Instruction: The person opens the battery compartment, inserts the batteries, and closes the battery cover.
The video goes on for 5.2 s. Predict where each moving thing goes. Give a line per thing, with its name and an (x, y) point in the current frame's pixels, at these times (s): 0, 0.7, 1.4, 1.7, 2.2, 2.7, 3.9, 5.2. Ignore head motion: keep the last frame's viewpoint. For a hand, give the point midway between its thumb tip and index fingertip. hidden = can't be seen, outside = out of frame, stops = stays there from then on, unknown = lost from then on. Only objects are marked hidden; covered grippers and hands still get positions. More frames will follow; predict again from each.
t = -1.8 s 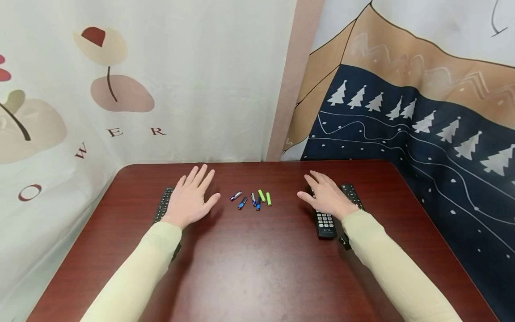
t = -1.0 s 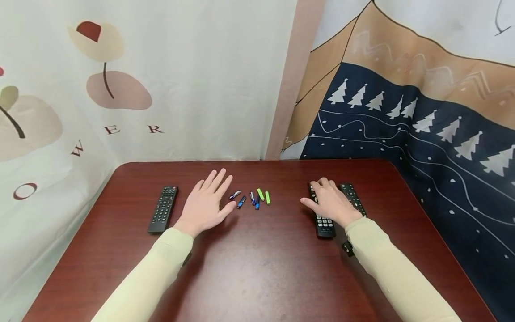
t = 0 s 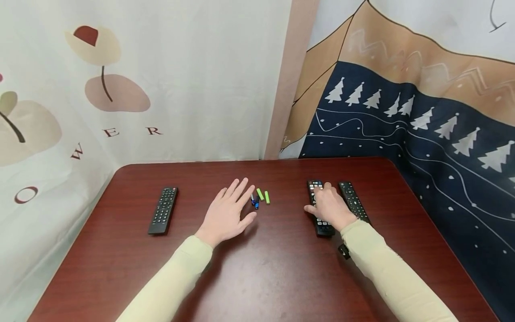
large black remote control: (319, 207) (319, 207) (321, 207) (324, 206) (327, 204) (317, 200) (297, 194) (288, 189)
black battery cover: hidden hidden hidden hidden hidden (322, 218) (298, 211) (287, 207)
left hand: (247, 200) (257, 204) (263, 207) (264, 207) (263, 203) (264, 202) (273, 205) (276, 208)
right hand: (304, 199) (306, 201) (311, 200) (313, 200) (318, 196) (313, 192) (295, 186) (288, 185)

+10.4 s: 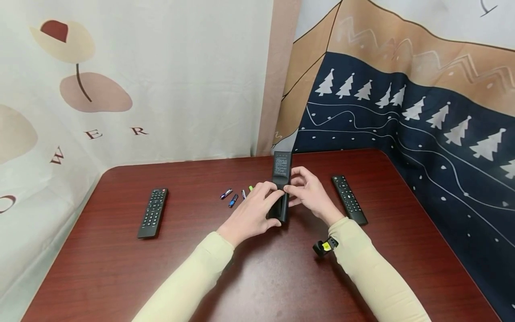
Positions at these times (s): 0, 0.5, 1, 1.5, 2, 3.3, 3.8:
black battery cover: (277, 207) (275, 207) (272, 205) (270, 205) (262, 204) (230, 211) (216, 214)
left hand: (276, 210) (274, 209) (272, 207) (268, 206) (260, 204) (227, 211) (216, 214)

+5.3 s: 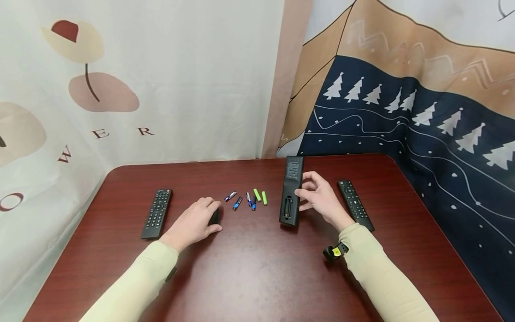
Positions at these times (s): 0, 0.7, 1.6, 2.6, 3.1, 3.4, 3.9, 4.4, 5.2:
blue and silver battery: (230, 196) (230, 196) (230, 196) hidden hidden (235, 198) (236, 200) (238, 201) (243, 205)
left hand: (213, 217) (218, 210) (222, 197) (223, 198) (224, 197) (227, 197) (229, 198) (232, 200) (237, 205)

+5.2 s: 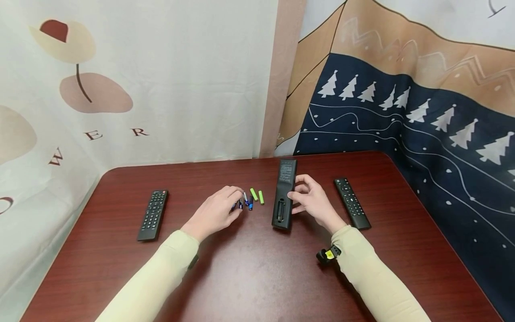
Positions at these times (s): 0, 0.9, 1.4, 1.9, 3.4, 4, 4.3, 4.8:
blue and silver battery: (239, 205) (248, 207) (254, 209) (264, 210) (274, 216) (276, 215) stops
left hand: (233, 205) (242, 209) (248, 212) (255, 216) (265, 222) (268, 220) stops

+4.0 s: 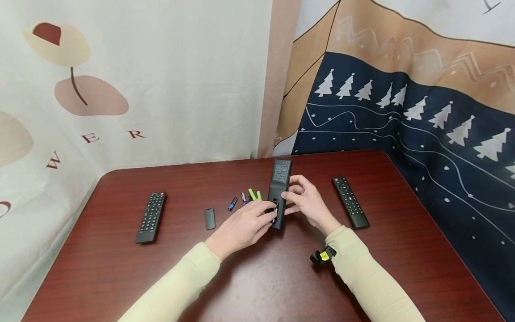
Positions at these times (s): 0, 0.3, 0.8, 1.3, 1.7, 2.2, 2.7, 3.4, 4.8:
left hand: (266, 220) (267, 221) (267, 218) (264, 217) (265, 216) (265, 214) (264, 211) (259, 212) (243, 210)

